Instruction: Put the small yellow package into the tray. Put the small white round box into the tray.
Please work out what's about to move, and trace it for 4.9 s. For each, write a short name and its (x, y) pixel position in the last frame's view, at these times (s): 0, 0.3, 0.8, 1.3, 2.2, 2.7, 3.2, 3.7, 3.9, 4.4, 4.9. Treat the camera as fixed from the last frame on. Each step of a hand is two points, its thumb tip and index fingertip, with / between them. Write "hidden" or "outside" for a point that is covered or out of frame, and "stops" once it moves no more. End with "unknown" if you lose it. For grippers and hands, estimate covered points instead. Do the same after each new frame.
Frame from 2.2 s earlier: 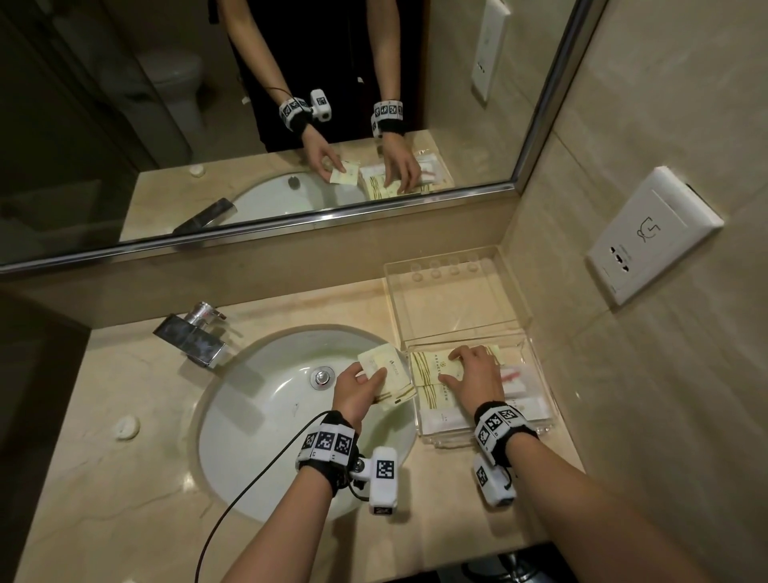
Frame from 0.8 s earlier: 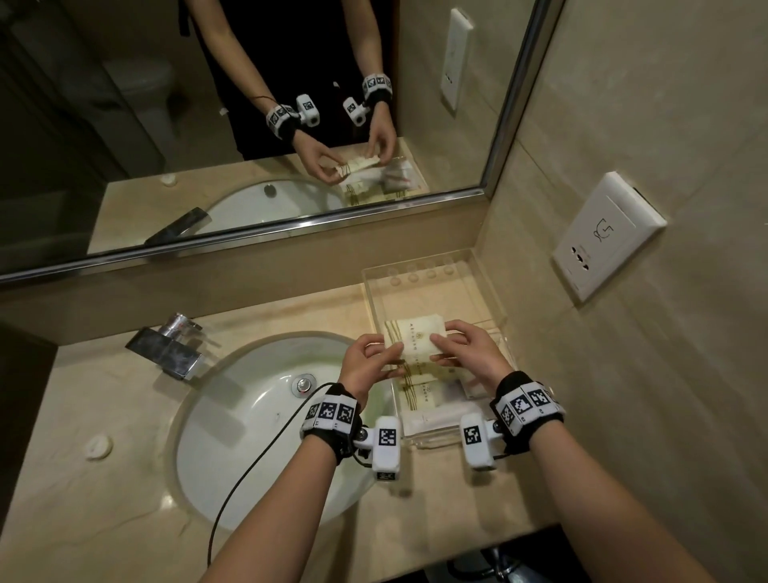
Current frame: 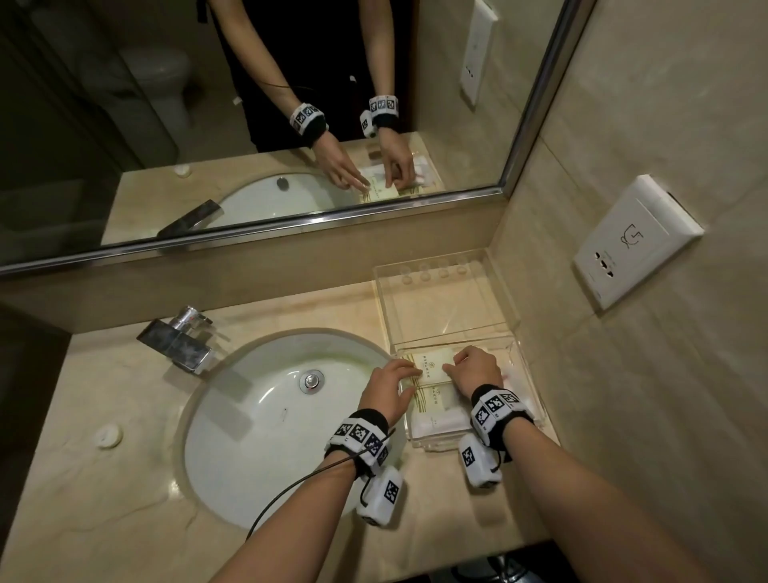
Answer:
small white round box: (108, 436) (108, 436) (108, 436) (108, 436) (108, 436) (108, 436) (101, 437) (125, 450) (180, 427) (362, 384) (442, 373)
small white round box: hidden hidden hidden hidden outside outside outside (87, 538) (135, 483) (328, 407) (393, 387)
left hand: (415, 388)/(423, 376) (416, 391)/(425, 369) (420, 387)/(423, 368) (425, 387)/(423, 369) (209, 486)/(206, 481) outside outside (101, 550)/(83, 529) (148, 494)/(127, 479) (338, 425)/(322, 399) (402, 394)/(392, 377)
right hand: (445, 366)/(455, 365) (444, 367)/(458, 361) (451, 377)/(457, 366) (471, 378)/(464, 366) (264, 407)/(262, 403) (98, 474)/(100, 463) (112, 458)/(96, 429) (116, 476)/(119, 447) (171, 452)/(168, 422) (346, 407)/(356, 378) (439, 381)/(440, 367)

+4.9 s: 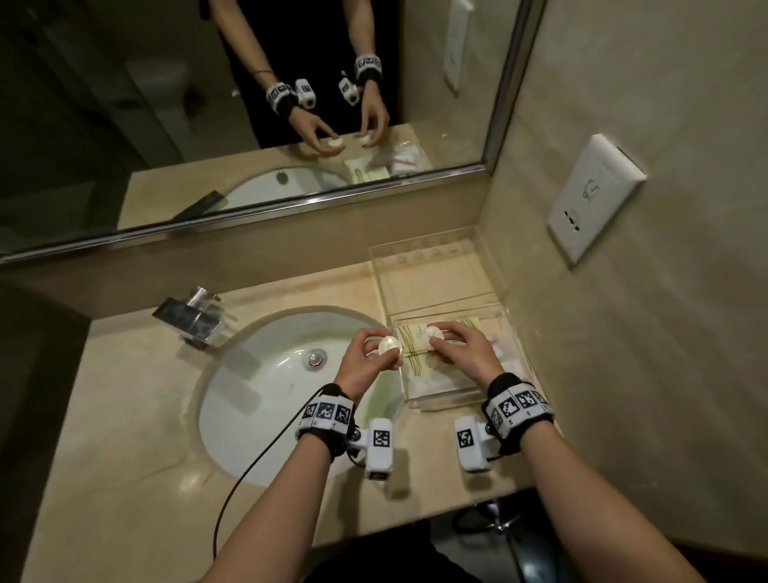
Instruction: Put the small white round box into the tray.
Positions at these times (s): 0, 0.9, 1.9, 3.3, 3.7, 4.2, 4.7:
small white round box: (434, 334) (502, 327) (492, 322) stops
small white round box: (389, 346) (427, 335) (435, 331) (477, 326) (492, 320) (476, 321) (476, 321)
left hand: (396, 351)/(387, 338) (435, 338)/(429, 326) (445, 337)/(437, 323) (471, 332)/(478, 317) (481, 334)/(484, 326) (457, 328)/(468, 318) (425, 346)/(437, 327)
right hand: (431, 341)/(432, 330) (494, 328)/(504, 323) (492, 330)/(495, 318) (482, 324)/(491, 326) (496, 334)/(496, 314) (483, 334)/(488, 329) (467, 359)/(484, 339)

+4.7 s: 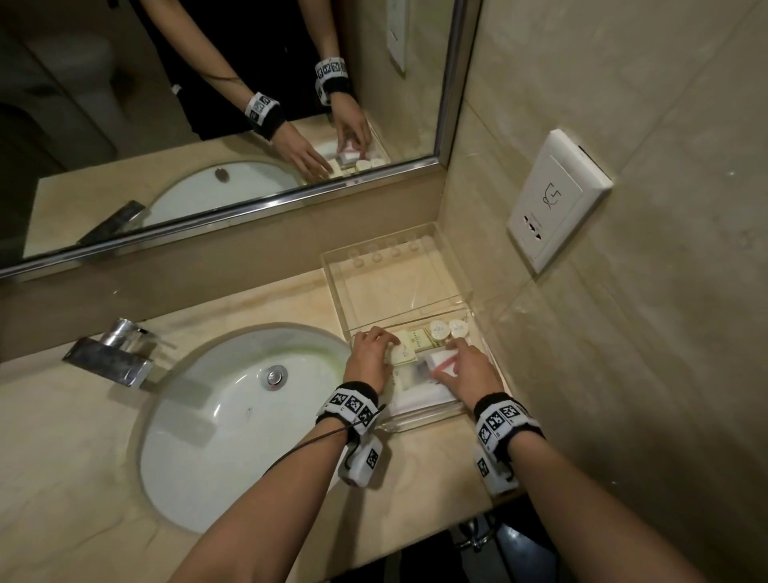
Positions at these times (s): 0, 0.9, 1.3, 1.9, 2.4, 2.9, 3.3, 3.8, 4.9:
left hand: (385, 364)/(398, 342) (392, 361)/(399, 339) (391, 366)/(390, 347) (391, 363)/(391, 342) (377, 384)/(383, 387) (374, 392)/(389, 382) (382, 372)/(387, 363) (405, 412)/(398, 395) (424, 383)/(428, 366)
right hand: (431, 373)/(449, 349) (425, 372)/(435, 360) (420, 376)/(421, 363) (424, 377)/(421, 358) (450, 377)/(451, 357) (443, 379)/(444, 360) (442, 378)/(446, 348) (455, 394)/(469, 378) (445, 373)/(446, 345)

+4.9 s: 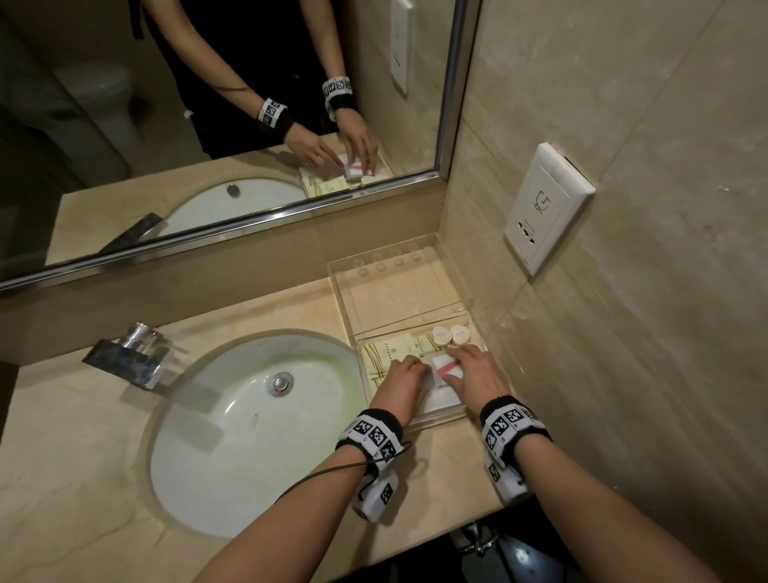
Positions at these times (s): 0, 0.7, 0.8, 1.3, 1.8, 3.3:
clear plastic tray: (422, 371) (422, 371) (422, 371) (425, 374) (424, 364) (400, 292)
left hand: (427, 384)/(431, 368) (400, 373)/(404, 368) (380, 373)/(378, 372) (374, 420)/(367, 403) (371, 413)/(363, 385) (364, 350)/(373, 350)
right hand: (447, 375)/(448, 349) (468, 375)/(470, 358) (473, 385)/(478, 374) (465, 408)/(468, 408) (467, 391)/(477, 383) (446, 331)/(448, 332)

